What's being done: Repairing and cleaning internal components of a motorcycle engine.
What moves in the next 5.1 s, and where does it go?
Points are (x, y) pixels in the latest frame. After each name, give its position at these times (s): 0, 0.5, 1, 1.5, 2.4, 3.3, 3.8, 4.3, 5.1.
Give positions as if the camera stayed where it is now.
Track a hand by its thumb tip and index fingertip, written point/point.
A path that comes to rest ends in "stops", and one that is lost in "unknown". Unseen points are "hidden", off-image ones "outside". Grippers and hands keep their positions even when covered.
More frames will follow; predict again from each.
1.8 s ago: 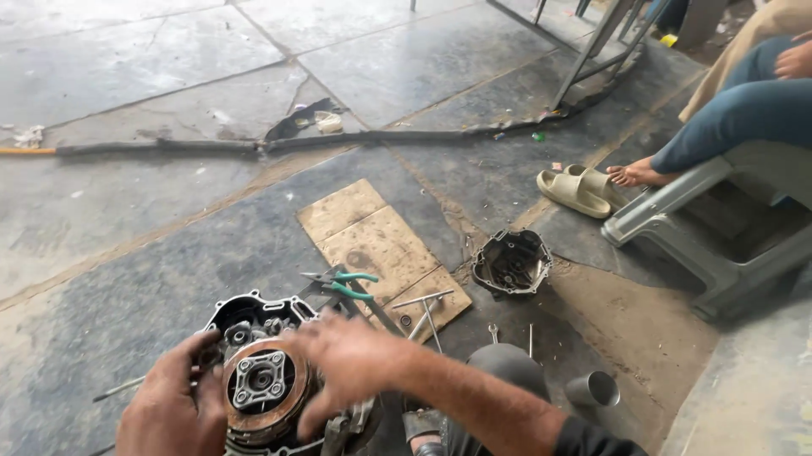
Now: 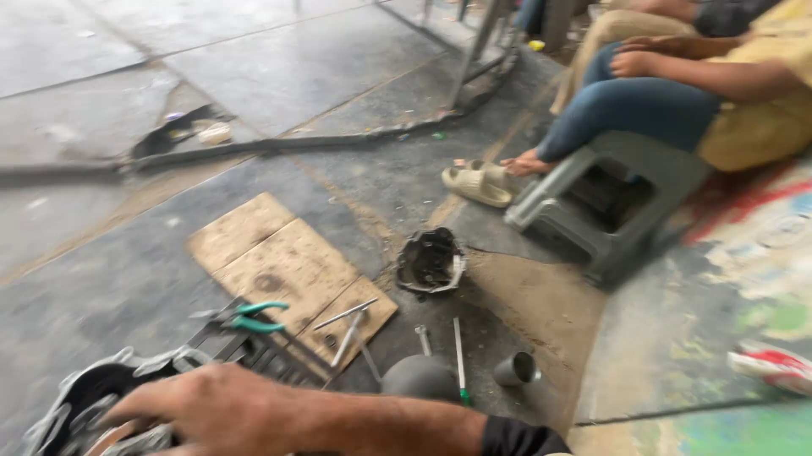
small metal nut: hidden hidden hidden (149, 431) (146, 413) (138, 449) (142, 447) (167, 392) (161, 393)
right hand: (137, 450)/(121, 419) (193, 383)/(181, 358) (159, 426)/(142, 413) (168, 417)/(163, 421) (174, 424)/(162, 397) (175, 442)/(152, 426) (180, 441)/(159, 421) (186, 390)/(158, 369) (177, 398)/(149, 379)

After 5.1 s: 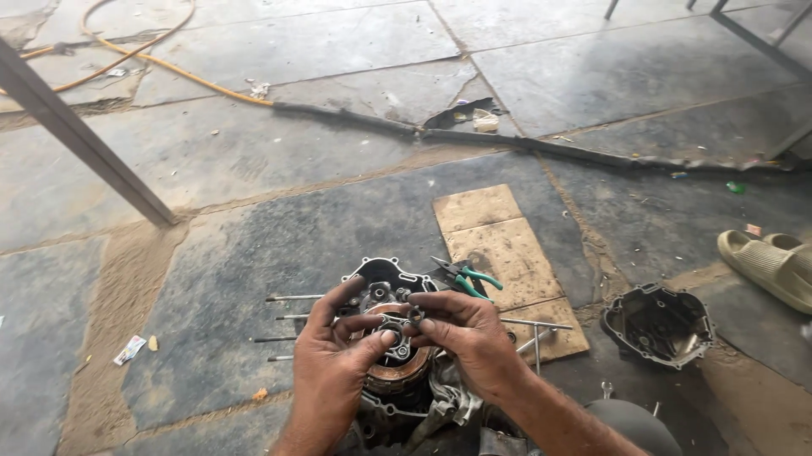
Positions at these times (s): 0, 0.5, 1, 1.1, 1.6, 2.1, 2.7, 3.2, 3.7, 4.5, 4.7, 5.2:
small metal nut: (416, 313) (479, 257) (461, 267) (448, 276) (407, 323) (406, 328) (404, 335) (407, 334) hidden hidden hidden hidden
dirty grey rag: (452, 399) (457, 364) (448, 376) (431, 366) (403, 374) (395, 337) (405, 367) (410, 372) (420, 404) (403, 367) (399, 382) (387, 376)
left hand: (388, 339)/(361, 283) (471, 434)/(476, 385) (447, 371)/(453, 360) (421, 343)/(424, 326) (398, 333)/(353, 285) (458, 427)/(455, 368) (395, 353)/(349, 271) (398, 362)/(362, 280) (422, 376)/(438, 345) (396, 360)/(363, 273) (395, 351)/(357, 273) (390, 316)/(403, 311)
right hand: (425, 323)/(412, 299) (484, 266)/(478, 247) (468, 275)/(462, 256) (458, 286)/(451, 269) (414, 337)/(406, 316) (433, 332)/(422, 327) (415, 358)/(408, 331) (423, 354)/(413, 328) (433, 347)/(418, 339) (422, 350)/(414, 335) (416, 354)/(412, 337) (407, 382)/(401, 375)

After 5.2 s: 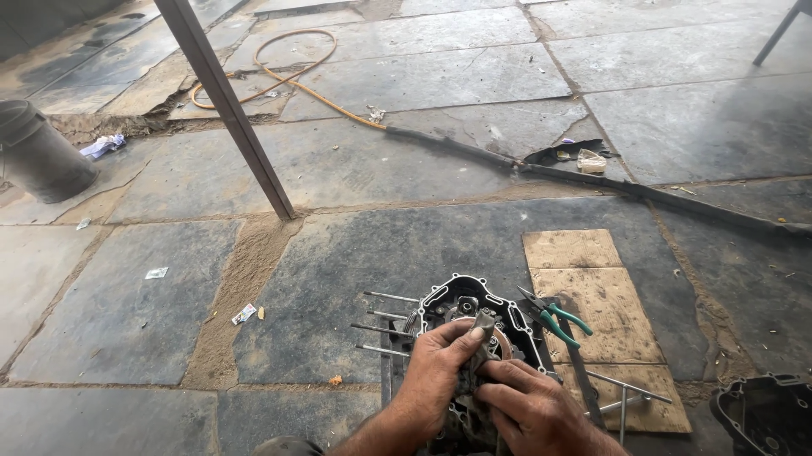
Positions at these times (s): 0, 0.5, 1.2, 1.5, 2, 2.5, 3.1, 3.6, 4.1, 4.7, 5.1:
small metal nut: hidden (511, 349) (502, 350) (514, 338) (505, 344) (503, 347) (496, 342) (498, 349) (500, 350) (502, 351) hidden
dirty grey rag: (472, 386) (489, 385) (490, 398) (498, 404) (494, 401) (486, 401) (485, 405) (485, 404) (488, 405) (494, 402) (487, 408)
left hand: (480, 332)/(490, 331) (498, 352)/(499, 345) (497, 350)/(492, 343) (509, 362)/(511, 341) (500, 355)/(501, 348) (494, 351)/(502, 354) (496, 351)/(493, 334) (489, 353)/(480, 314) (499, 359)/(477, 305) (492, 359)/(479, 308) (490, 360)/(477, 310)
right hand: (484, 402)/(479, 392) (517, 366)/(516, 351) (513, 365)/(507, 346) (523, 350)/(515, 336) (512, 357)/(505, 343) (508, 364)/(507, 356) (503, 367)/(497, 348) (499, 367)/(498, 341) (502, 366)/(501, 340) (511, 359)/(500, 346) (507, 372)/(504, 356)

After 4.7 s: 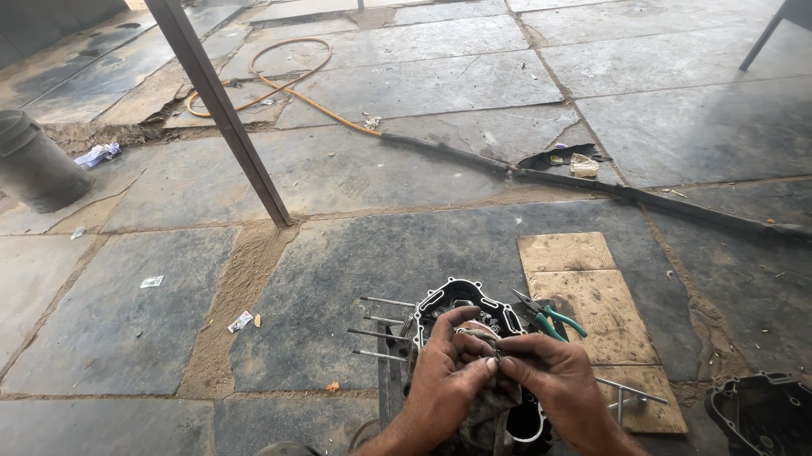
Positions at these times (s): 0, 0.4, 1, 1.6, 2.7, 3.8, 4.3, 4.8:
small metal nut: (497, 355) hidden hidden (536, 329) (561, 312) (465, 324) (466, 318) (467, 315)
dirty grey rag: (490, 405) (483, 411) (483, 390) (490, 391) outside (419, 409) stops
left hand: (487, 363)/(474, 312) (485, 363)/(472, 313) (472, 345)/(463, 308) (470, 335)/(460, 307) (506, 450)/(537, 442) (398, 362)/(395, 353) (418, 380)/(403, 359) (423, 382)/(407, 360)
right hand: (506, 362)/(495, 349) (503, 375)/(499, 359) (517, 363)/(517, 354) (551, 340)/(541, 317) (576, 325)/(564, 298) (473, 328)/(470, 319) (471, 319)/(468, 318) (476, 316)/(474, 316)

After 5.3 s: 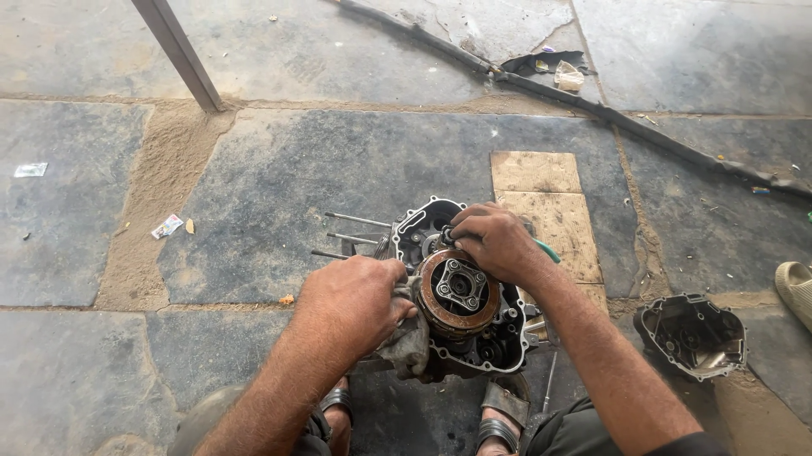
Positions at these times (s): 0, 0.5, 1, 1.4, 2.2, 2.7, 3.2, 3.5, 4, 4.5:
right hand: (460, 239)/(456, 239) (453, 243)/(456, 240) (456, 245)/(450, 234) (456, 245)/(451, 239) (457, 241)/(452, 233) (457, 243)/(451, 228) (454, 243)/(454, 237) (458, 231)/(459, 225) (433, 231)/(444, 226) (430, 232)/(444, 228)

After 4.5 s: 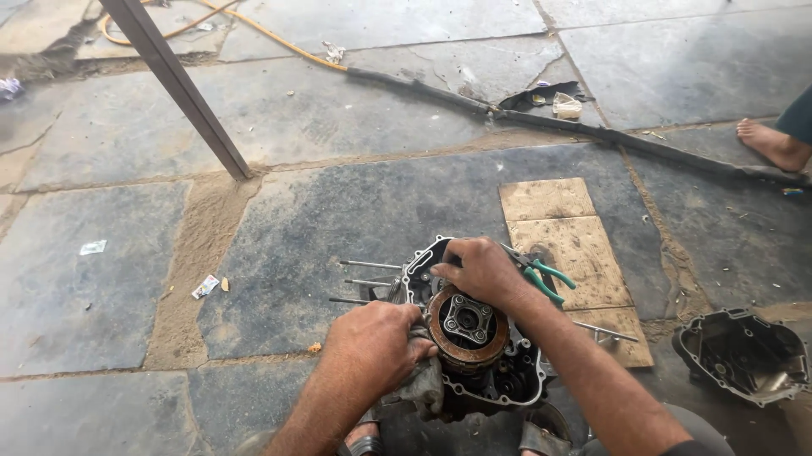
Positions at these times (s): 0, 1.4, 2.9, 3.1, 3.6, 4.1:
right hand: (438, 270)/(451, 265) (458, 280)/(448, 261) (447, 278)/(451, 262) (448, 274)/(453, 262) (451, 277)/(453, 263) (483, 239)/(475, 227)

